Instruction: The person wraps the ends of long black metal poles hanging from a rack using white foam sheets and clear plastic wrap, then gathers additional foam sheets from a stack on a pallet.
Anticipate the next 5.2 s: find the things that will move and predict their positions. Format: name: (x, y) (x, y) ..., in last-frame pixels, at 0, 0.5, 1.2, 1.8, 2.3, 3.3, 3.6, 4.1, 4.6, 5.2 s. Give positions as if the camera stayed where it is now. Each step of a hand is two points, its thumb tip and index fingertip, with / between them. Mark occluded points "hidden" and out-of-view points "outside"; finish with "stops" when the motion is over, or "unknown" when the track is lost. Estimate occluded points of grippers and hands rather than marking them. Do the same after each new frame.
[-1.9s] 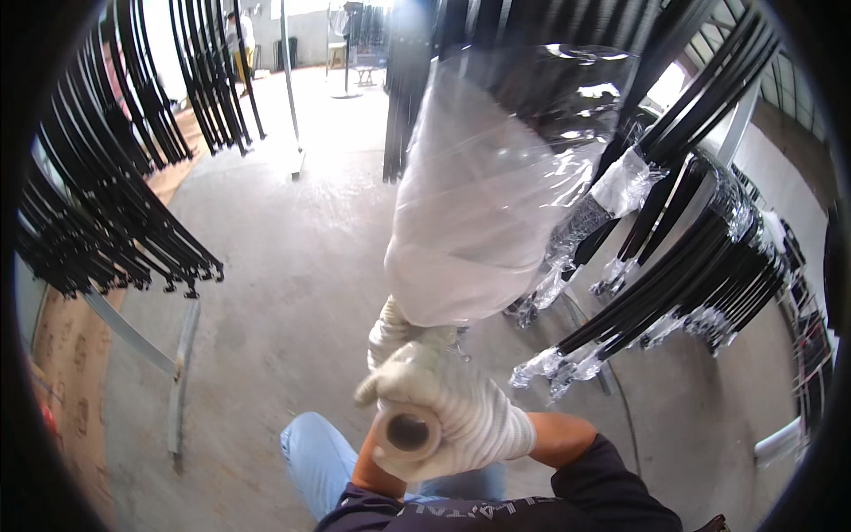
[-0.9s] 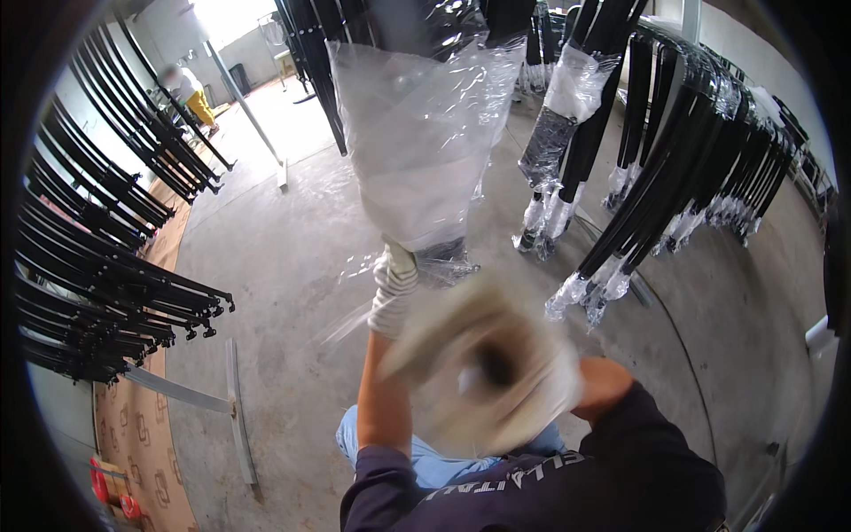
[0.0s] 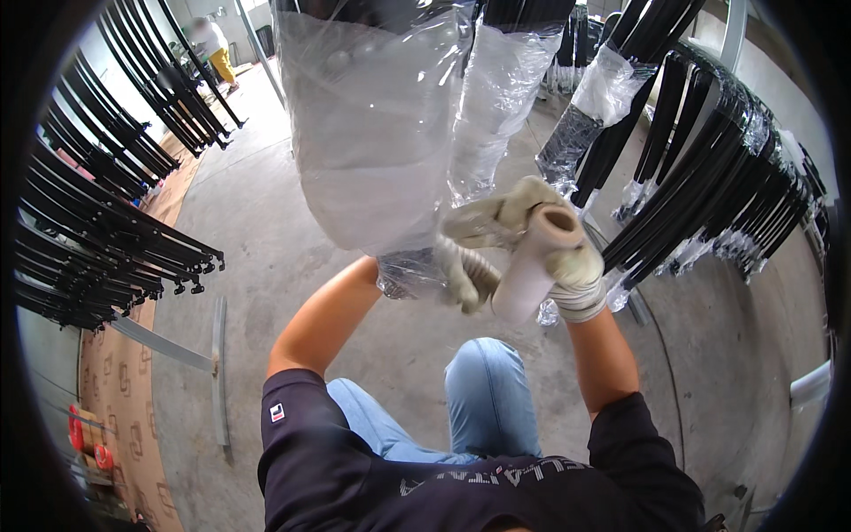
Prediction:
small roll of clear plastic wrap: (535, 263) (406, 270) (514, 244) (380, 83) hidden hidden hidden hidden (759, 110) (718, 78)
bundle of black metal poles with wrapped end: (372, 80) outside outside hidden hidden hidden hidden hidden hidden hidden
left hand: (426, 186)/(455, 179) (381, 185)/(377, 171) (295, 156)/(297, 92) (441, 78)/(396, 39) unknown
right hand: (550, 261)/(516, 226) (395, 252)/(387, 230) (510, 262)/(479, 219) (315, 53)/(342, 54) unknown

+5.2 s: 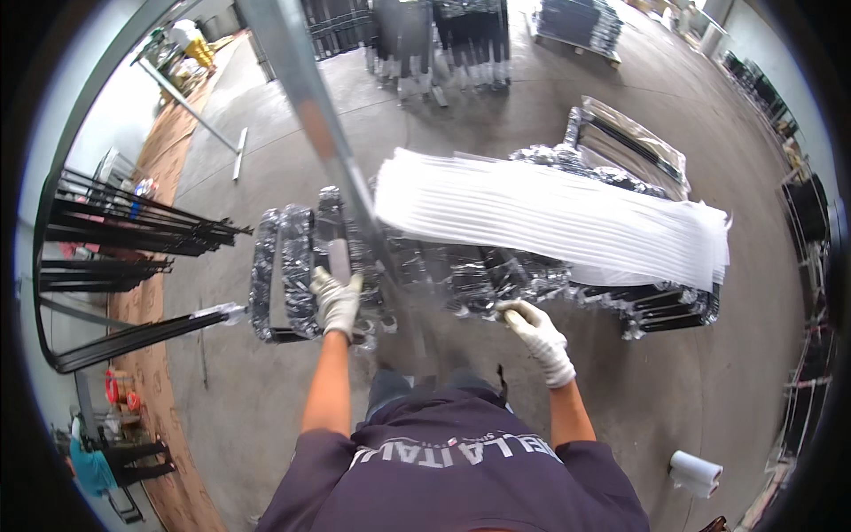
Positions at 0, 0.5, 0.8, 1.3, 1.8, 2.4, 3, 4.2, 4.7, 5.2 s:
long white foam sheet: (545, 215) (545, 215) (568, 213) (566, 213) (577, 216) (545, 296) (499, 320) (476, 270) (528, 271) (476, 286)
long white foam sheet: hidden hidden hidden hidden hidden (569, 212) (564, 218) (695, 270) (696, 256) (627, 230)
left hand: (356, 277)/(316, 270) (456, 297)/(458, 289) (476, 308)/(476, 302) (449, 320)/(449, 314) (455, 301)/(449, 284) (437, 333)/(433, 329) (432, 331)/(436, 328) (469, 349)/(476, 342) (488, 336)/(492, 324) (425, 356)/(437, 348)
right hand: (507, 316)/(499, 309) (488, 245)/(492, 220) (489, 242)/(493, 224) (488, 232)/(490, 225) (498, 231)/(499, 224) (497, 281)/(501, 267) (487, 224)/(484, 215) (716, 328)/(713, 315) (711, 296)/(721, 290) (493, 227)/(492, 223)

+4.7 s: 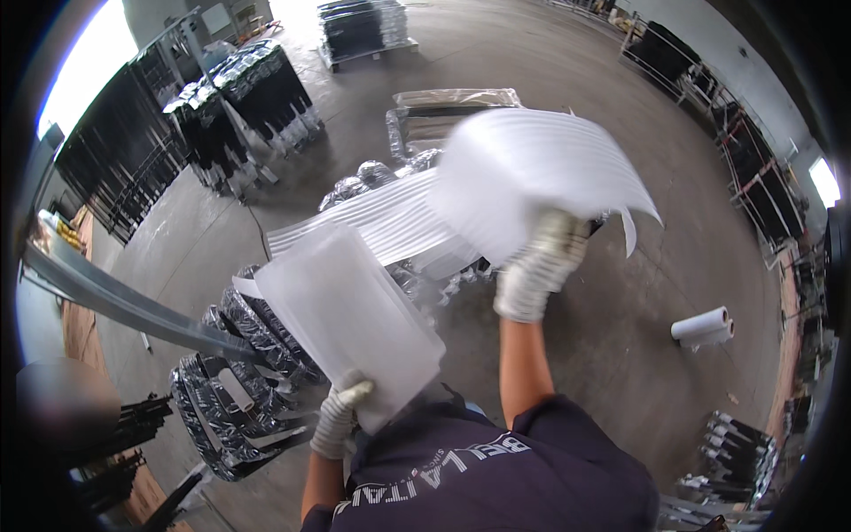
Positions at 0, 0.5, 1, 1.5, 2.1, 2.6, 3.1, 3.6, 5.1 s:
long white foam sheet: (352, 319) (304, 366) (297, 335) (322, 316) (351, 290) (364, 305) (366, 299) (332, 347) (331, 313)
long white foam sheet: (539, 180) (443, 210) (501, 185) stops
shorter white foam sheet: hidden hidden hidden (471, 249) (528, 249) (609, 283) (565, 248) (507, 219) (456, 244)
left hand: (365, 389)/(368, 374) (322, 436)/(336, 421) (302, 414)/(316, 396) (322, 389)/(335, 366) (316, 267)/(334, 263) (331, 268)/(351, 265) (334, 266)/(341, 263) (334, 370)/(333, 359) (269, 286)/(234, 267)
right hand: (549, 222)/(565, 203) (326, 288)/(323, 285) (303, 311)/(297, 302) (506, 239)/(505, 247) (568, 254)/(585, 241) (636, 329)/(641, 315) (567, 300)/(580, 277) (436, 295)/(440, 268) (466, 281)/(469, 247)

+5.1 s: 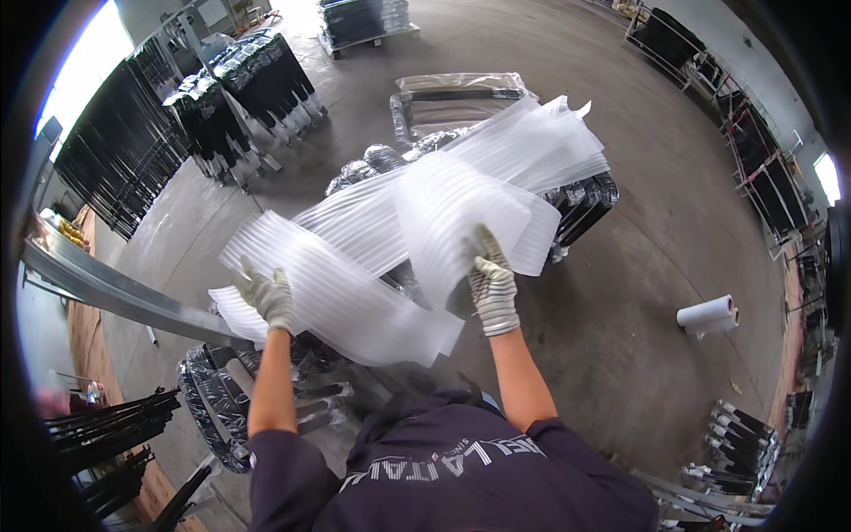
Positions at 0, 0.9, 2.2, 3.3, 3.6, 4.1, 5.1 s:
long white foam sheet: (339, 299) hidden (303, 294) (303, 294) (303, 294) (310, 295) (325, 219)
shorter white foam sheet: (465, 226) (349, 278) (311, 350) (281, 376) (271, 405) (289, 456) (313, 442)
left hand: (276, 273)/(239, 256) (232, 280)/(221, 255) (196, 395)/(164, 394) (177, 348)/(178, 347) (181, 417)/(179, 413) (268, 481)/(265, 478) (280, 406)/(282, 404)
right hand: (476, 264)/(479, 229) (477, 329)/(460, 326) (254, 279)/(246, 271) (363, 349)/(352, 342) (365, 380)/(345, 361) (370, 314)/(388, 274) (280, 112)/(271, 108)

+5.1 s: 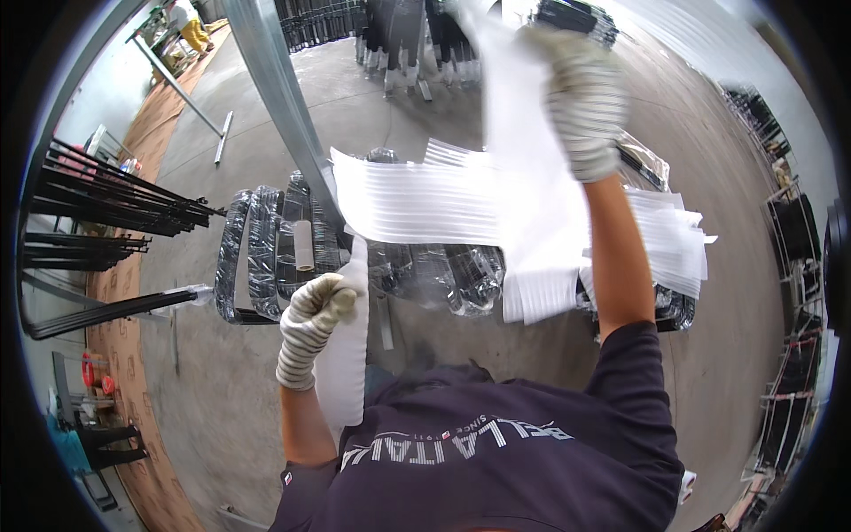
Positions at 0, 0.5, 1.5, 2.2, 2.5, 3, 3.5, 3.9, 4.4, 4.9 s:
long white foam sheet: (532, 173) (421, 190) (520, 249) stops
shorter white foam sheet: (343, 346) (330, 380) (244, 471) (272, 477) (371, 486) (646, 463) (720, 410) (740, 352) (757, 270) (730, 186)
left hand: (349, 294)/(350, 293) (329, 356)/(331, 351) (239, 464)/(239, 458) (312, 491)/(312, 482) (447, 485)/(454, 475) (680, 459)/(672, 466) (743, 400)/(738, 402) (756, 330)/(754, 331) (760, 279)/(759, 280) (739, 240)/(732, 232)
right hand: (550, 65)/(545, 56) (426, 166)/(439, 147) outside (320, 508)/(294, 475) (478, 496)/(478, 488) (661, 466)/(663, 452) (723, 426)/(723, 422) (736, 383)/(734, 376) (755, 287)/(750, 288) (742, 184)/(737, 184)

